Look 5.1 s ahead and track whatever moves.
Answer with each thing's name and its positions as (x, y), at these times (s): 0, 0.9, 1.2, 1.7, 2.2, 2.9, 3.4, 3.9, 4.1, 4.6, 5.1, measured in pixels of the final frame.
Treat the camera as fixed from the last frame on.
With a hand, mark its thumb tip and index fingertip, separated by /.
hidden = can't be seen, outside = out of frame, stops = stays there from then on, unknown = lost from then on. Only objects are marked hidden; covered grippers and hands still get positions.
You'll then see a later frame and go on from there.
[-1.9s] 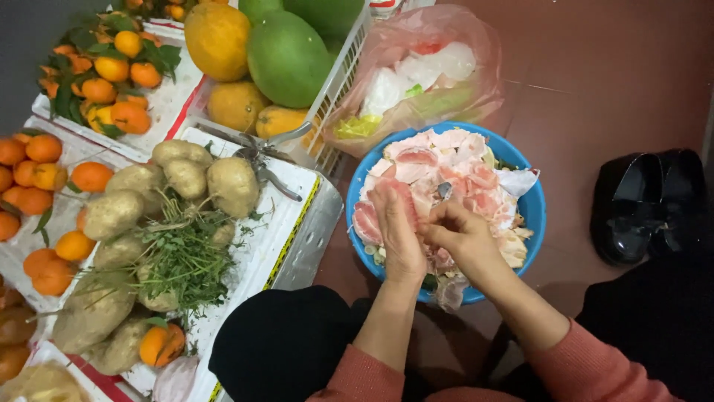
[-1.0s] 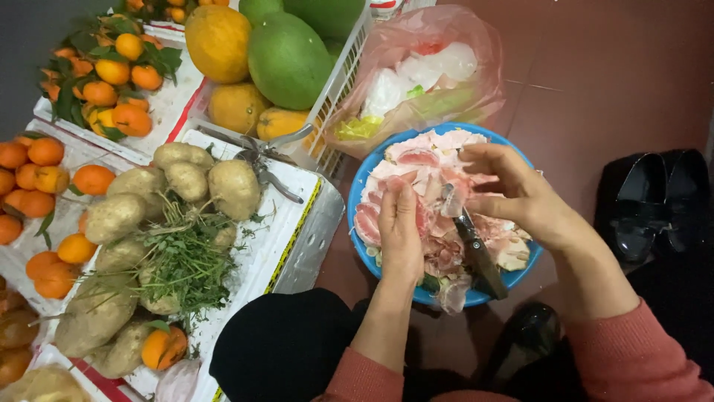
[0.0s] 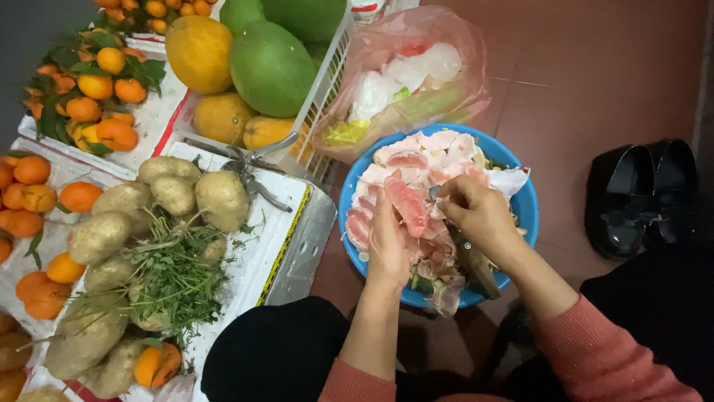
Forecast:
peeled pink pomelo segment: (407, 205) (426, 204) (427, 206) (427, 204) (428, 203) (418, 204) (416, 203) (421, 207) (413, 204) (422, 207) (420, 206)
left hand: (384, 186)/(395, 174) (424, 199)/(416, 185) (423, 197)/(417, 184) (425, 198)/(415, 183) (426, 198)/(416, 184) (407, 198)/(405, 182) (408, 197)/(401, 180) (418, 203)/(411, 182) (404, 200)/(398, 183) (418, 202)/(410, 183) (413, 202)/(408, 184)
right hand: (439, 211)/(441, 198) (437, 207)/(441, 199) (443, 197)/(448, 193) (445, 205)/(441, 197) (441, 206)/(439, 197) (434, 211)/(433, 199) (439, 214)/(440, 207) (434, 217)/(433, 212) (449, 211)/(447, 206) (432, 226)/(432, 217) (436, 225)/(432, 219)

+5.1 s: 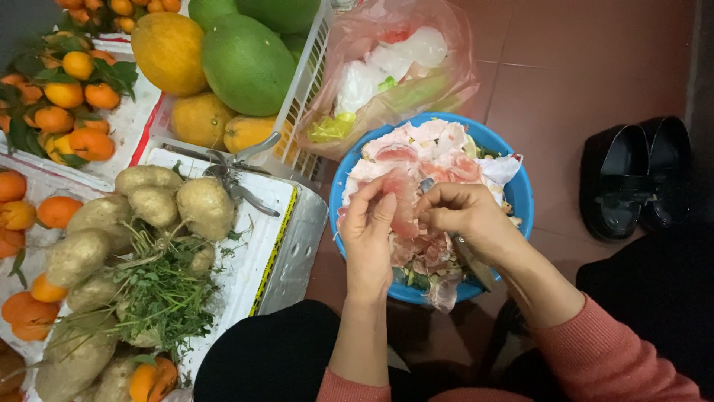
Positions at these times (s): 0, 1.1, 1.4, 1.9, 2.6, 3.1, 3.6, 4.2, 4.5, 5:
knife with dark blade and wooden handle: (460, 242) (460, 242) (460, 242) (460, 242) (460, 242) (460, 242) (433, 238) (440, 249) (431, 263) (359, 364)
peeled pink pomelo segment: (403, 202) (404, 205) (399, 205) (383, 195) (391, 201) (362, 197) (374, 198) (378, 203) (370, 204) (364, 210)
left hand: (395, 199)/(389, 180) (393, 201)/(388, 181) (386, 197)/(385, 177) (367, 191)/(368, 176) (380, 200)/(373, 179) (347, 191)/(342, 168) (364, 200)/(353, 177) (347, 185)/(362, 167) (337, 185)/(360, 166) (332, 192)/(352, 189)
right hand: (421, 220)/(417, 215) (427, 228)/(415, 223) (429, 226)/(420, 215) (433, 219)/(432, 211) (411, 223)/(408, 217) (425, 238)/(434, 230) (454, 246)/(455, 215) (460, 249)/(463, 205) (469, 220)/(462, 192) (468, 257)/(441, 223)

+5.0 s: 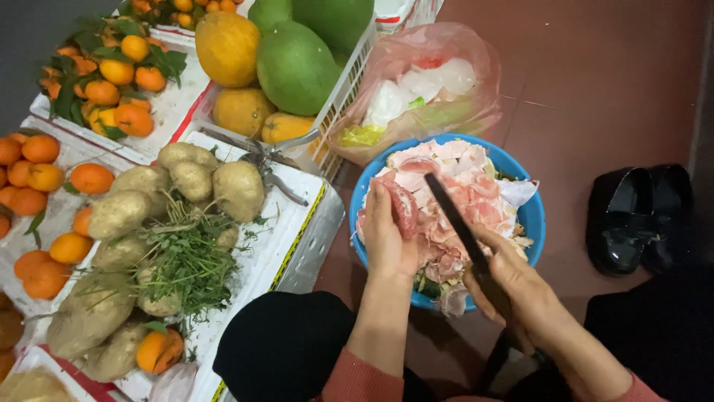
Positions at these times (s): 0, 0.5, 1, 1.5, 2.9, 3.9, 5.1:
knife with dark blade and wooden handle: (473, 250) (442, 274) (446, 269) (450, 268) (451, 227) (474, 266) (461, 237)
peeled pink pomelo segment: (400, 207) (392, 204) (396, 206) (402, 206) (431, 220) (423, 210) (442, 227)
left hand: (375, 187)/(392, 186) (359, 193)/(381, 172) (369, 200)/(385, 178) (375, 195)/(396, 176) (418, 201)/(429, 200) (407, 196)/(416, 182) (426, 213)/(434, 216)
right hand: (497, 255)/(469, 228) (454, 308)/(455, 252) (447, 305)/(456, 248) (458, 306)/(455, 245) (476, 257)/(455, 230) (481, 303)/(486, 237) (476, 273)/(463, 228)

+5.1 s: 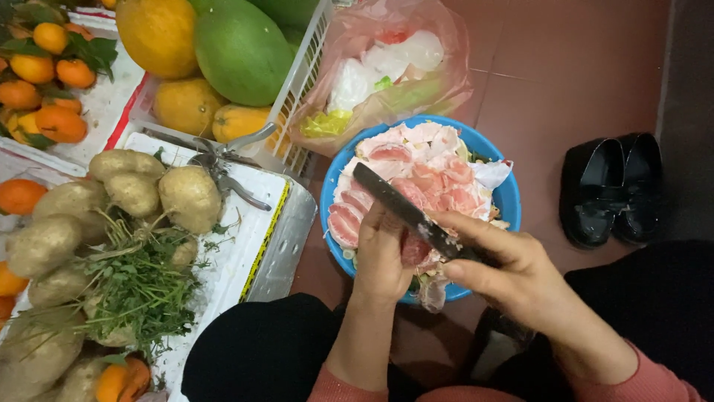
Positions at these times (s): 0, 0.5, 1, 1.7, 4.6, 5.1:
knife with dark blade and wooden handle: (435, 236) (453, 202) (455, 208) (455, 208) (455, 208) (431, 218)
peeled pink pomelo segment: (414, 222) (400, 216) (369, 202) (425, 206) hidden hidden
left hand: (396, 208)/(405, 210) (380, 186)/(400, 193) (360, 187)/(361, 189) (415, 205)/(416, 193) (363, 107)/(344, 91) (327, 183)/(325, 173)
right hand: (453, 273)/(437, 223) (455, 220)/(454, 197) (459, 210)/(465, 204) (430, 219)/(431, 186) unknown

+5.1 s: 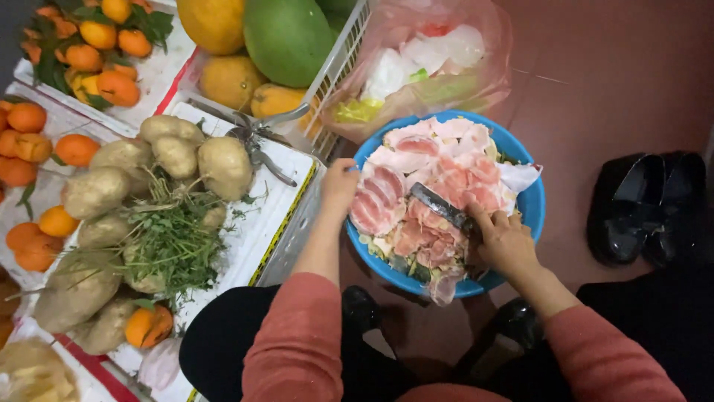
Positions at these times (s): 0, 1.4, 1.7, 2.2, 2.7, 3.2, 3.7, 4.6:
knife with dark blade and wooden handle: (460, 219) (479, 243) (479, 225) (505, 221) (474, 229) (440, 263) (436, 258) (431, 229)
pink pomelo segment with white membrane: hidden (386, 185) (388, 176) (398, 172) (393, 187) (382, 187) (385, 189) (404, 205)
left hand: (359, 174)/(357, 164) (376, 159)/(373, 163) (369, 165)/(369, 162) (378, 169)/(375, 165) (379, 169)/(381, 165) (367, 176)/(376, 166) (370, 178)/(378, 169) (406, 176)/(407, 184)
right hand: (484, 247)/(473, 205) (475, 241)/(500, 209) (475, 248)/(512, 200) (524, 226)/(515, 231) (479, 251)/(476, 248) (449, 286)/(458, 263) (440, 273)/(457, 255) (432, 243)/(453, 225)

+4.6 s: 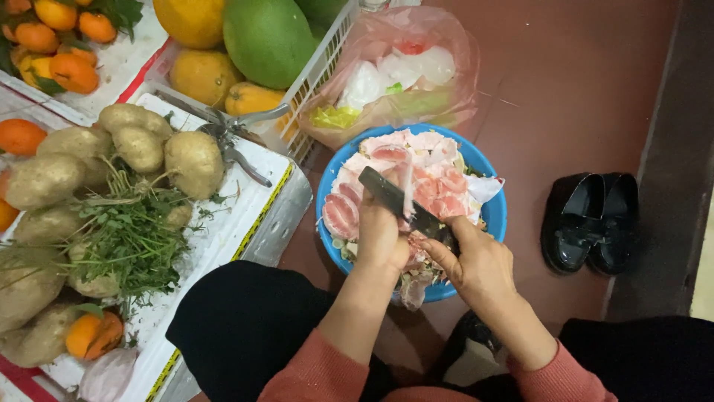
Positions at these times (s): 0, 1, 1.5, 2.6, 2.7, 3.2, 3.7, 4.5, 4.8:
knife with dark blade and wooden handle: (431, 226) (449, 210) (446, 198) (463, 222) (484, 223) stops
pink pomelo segment with white membrane: (399, 201) (428, 225) (434, 228) (436, 213) (437, 210) (441, 212) (447, 211) (461, 208) (438, 202)
left hand: (404, 171)/(403, 180) (423, 188)/(417, 197) (430, 199)/(426, 196) (433, 184)/(439, 192) (433, 181)/(435, 187) (438, 184)/(437, 182) (437, 178)/(440, 183) (459, 196)/(466, 181) (423, 179)/(438, 179)
right hand: (425, 242)/(443, 225) (447, 242)/(469, 212) (451, 232)/(468, 180) (454, 223)/(471, 215) (466, 217)/(473, 219) (458, 212)/(456, 204) (469, 203)/(467, 201) (481, 201)/(478, 207) (474, 215)/(470, 222)

